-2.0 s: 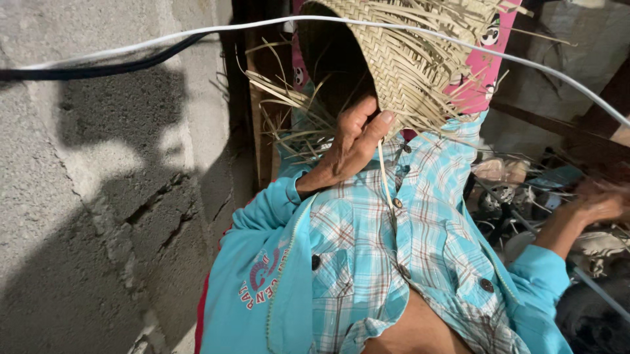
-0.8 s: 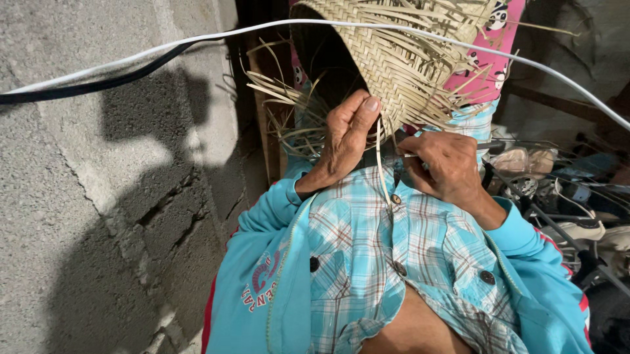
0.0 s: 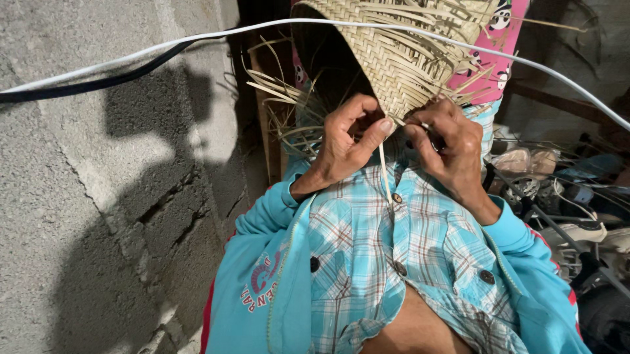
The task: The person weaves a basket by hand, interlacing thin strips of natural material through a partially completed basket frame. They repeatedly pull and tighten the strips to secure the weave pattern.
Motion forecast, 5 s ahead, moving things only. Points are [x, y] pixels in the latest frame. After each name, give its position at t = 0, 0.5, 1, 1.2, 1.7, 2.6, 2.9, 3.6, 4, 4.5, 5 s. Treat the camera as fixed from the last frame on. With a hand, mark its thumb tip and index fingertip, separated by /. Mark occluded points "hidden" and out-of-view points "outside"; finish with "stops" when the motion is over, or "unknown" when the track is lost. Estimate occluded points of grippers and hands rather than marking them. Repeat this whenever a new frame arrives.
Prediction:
thin metal weaving tool: [429, 128] [424, 117] [422, 115] [424, 120] [417, 115] [438, 96] [431, 97] [432, 95] [423, 97] [437, 113] [451, 129]
left hand: [389, 124]/[387, 113] [389, 124]/[386, 118] [384, 120]/[373, 101] [379, 115]/[373, 94] [377, 114]/[373, 90] [362, 107]/[358, 102] [353, 109]/[350, 104] [361, 109]/[354, 109] [361, 107]/[350, 103] [335, 102]/[336, 101] [332, 91]/[336, 75]
right hand: [411, 129]/[415, 121] [408, 119]/[415, 117] [401, 117]/[410, 114] [404, 117]/[410, 115] [396, 110]/[401, 107] [418, 89]/[411, 94] [411, 92]/[406, 95] [411, 89]/[408, 94] [401, 96]/[406, 95] [420, 94]/[413, 93] [407, 120]/[394, 99]

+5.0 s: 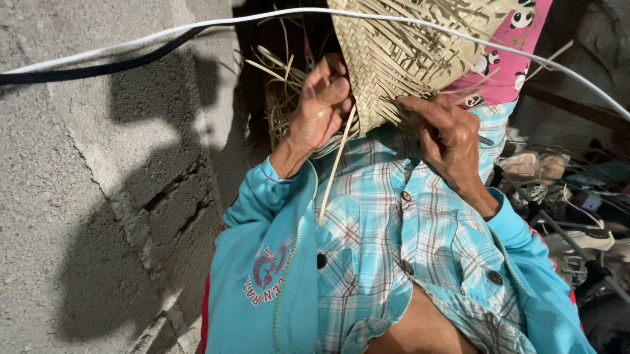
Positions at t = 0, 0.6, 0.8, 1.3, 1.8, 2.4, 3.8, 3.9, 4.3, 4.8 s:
thin metal weaving tool: [463, 131] hidden hidden hidden hidden hidden [469, 130] [470, 131] [466, 130] [451, 124]
left hand: [343, 87]/[347, 70] [387, 76]/[394, 81] [399, 80]/[403, 90] [401, 89]/[395, 107] [399, 88]/[395, 111] [400, 92]/[393, 107] [391, 92]/[391, 105] [382, 96]/[384, 99] [383, 122]/[387, 115] [392, 115]/[389, 109]
right hand: [418, 120]/[406, 97] [443, 109]/[435, 79] [447, 102]/[440, 78] [449, 132]/[435, 107] [449, 133]/[429, 108] [444, 139]/[423, 107] [432, 122]/[423, 106] [433, 120]/[424, 106] [433, 116]/[426, 108] [421, 115]/[427, 113]

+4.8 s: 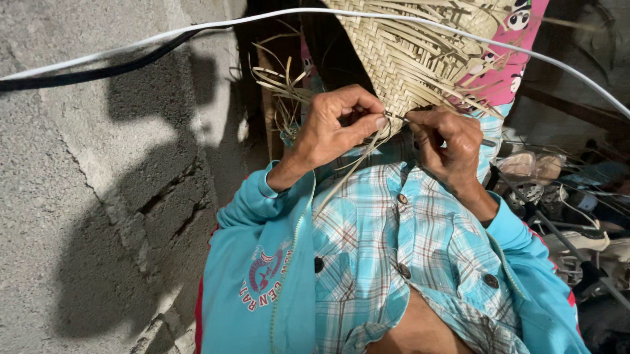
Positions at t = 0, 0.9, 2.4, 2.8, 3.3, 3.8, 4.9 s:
thin metal weaving tool: [443, 130] [440, 130] hidden hidden hidden hidden [474, 149]
left hand: [384, 121]/[381, 114] [386, 122]/[383, 118] [380, 108]/[368, 120] [388, 108]/[383, 109] [404, 134]/[402, 99] [399, 115]/[402, 111] [392, 111]/[398, 105]
right hand: [413, 120]/[419, 119] [413, 120]/[421, 121] [442, 145]/[419, 123] [441, 162]/[425, 141] [431, 176]/[417, 155] [435, 166]/[419, 148] [439, 142]/[418, 114]

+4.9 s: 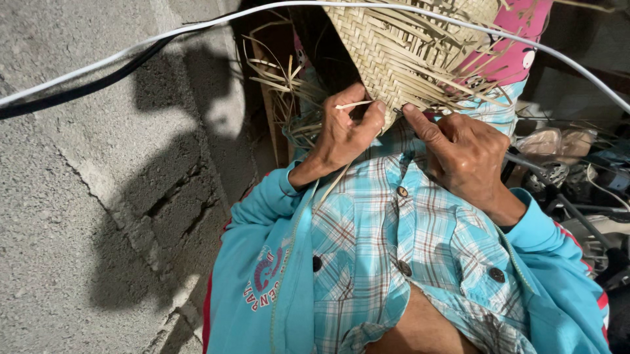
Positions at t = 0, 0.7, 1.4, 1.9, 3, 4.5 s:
thin metal weaving tool: [472, 141] [474, 144] [460, 135] [455, 127] [435, 118] [430, 116]
left hand: [382, 105]/[389, 98] [379, 106]/[386, 109] [384, 100]/[387, 97] [375, 106]/[373, 91] [380, 111]/[378, 105] [385, 110]/[385, 101]
right hand: [437, 134]/[408, 107] [439, 143]/[411, 112] [426, 138]/[401, 102] [420, 121]/[407, 102] [408, 115]/[410, 109] [416, 112]/[416, 109]

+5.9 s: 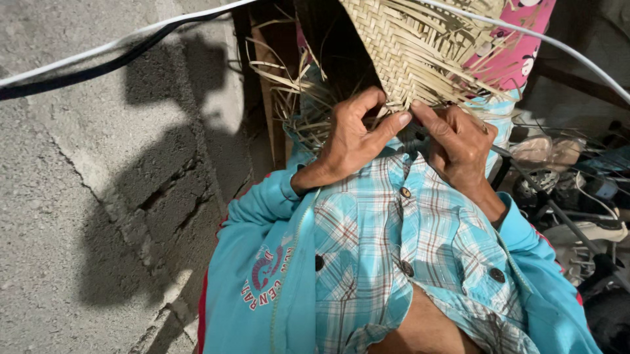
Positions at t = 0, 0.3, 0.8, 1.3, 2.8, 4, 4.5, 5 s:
woven straw basket: [406, 43] [403, 44] [403, 44] [412, 43] [407, 44] [410, 33] [410, 32] outside
thin metal weaving tool: [468, 136] [469, 142] hidden hidden [476, 140] [464, 122] [453, 111] [482, 118]
left hand: [407, 118]/[406, 101] [400, 112]/[391, 107] [404, 114]/[395, 111] [414, 112]/[407, 92] [396, 90]/[398, 83] [410, 101]/[412, 82] [401, 98]/[395, 91] [422, 92]/[420, 82]
right hand: [435, 137]/[417, 103] [437, 142]/[417, 106] [446, 146]/[427, 108] [456, 146]/[437, 123] [439, 134]/[419, 98] [430, 109]/[426, 95] [426, 110]/[424, 102] [443, 105]/[440, 93]

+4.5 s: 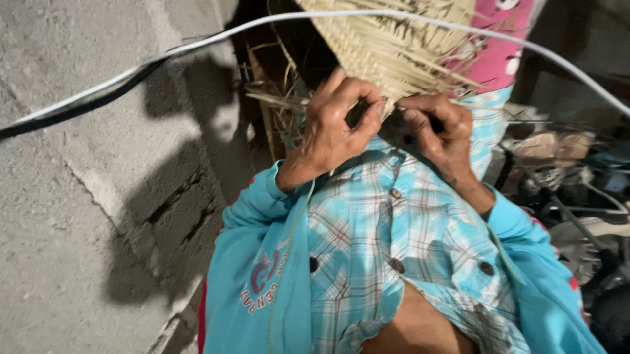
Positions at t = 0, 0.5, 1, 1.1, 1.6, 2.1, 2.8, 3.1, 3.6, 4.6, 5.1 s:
woven straw basket: [382, 44] [395, 15] [396, 12] [391, 15] [386, 19] [387, 11] [376, 14] [368, 25] [367, 28] [370, 34] [370, 32]
thin metal weaving tool: [433, 114] [459, 119] hidden hidden hidden hidden [460, 124] [452, 130] [480, 141] [461, 132] [442, 119]
left hand: [378, 107]/[371, 101] [395, 100]/[390, 91] [402, 101]/[397, 95] [398, 99]/[393, 93] [398, 97]/[391, 92] [413, 98]/[396, 95] [396, 97]/[373, 78] [394, 106]/[389, 95] [372, 88]/[373, 86] [370, 78]/[372, 92] [369, 78]/[368, 94]
right hand: [408, 115]/[405, 108] [422, 110]/[418, 99] [428, 110]/[423, 100] [426, 110]/[420, 101] [421, 111]/[416, 105] [420, 114]/[419, 101] [424, 115]/[417, 94] [417, 116]/[407, 95] [443, 130]/[427, 97] [418, 126]/[391, 90] [408, 114]/[391, 89]

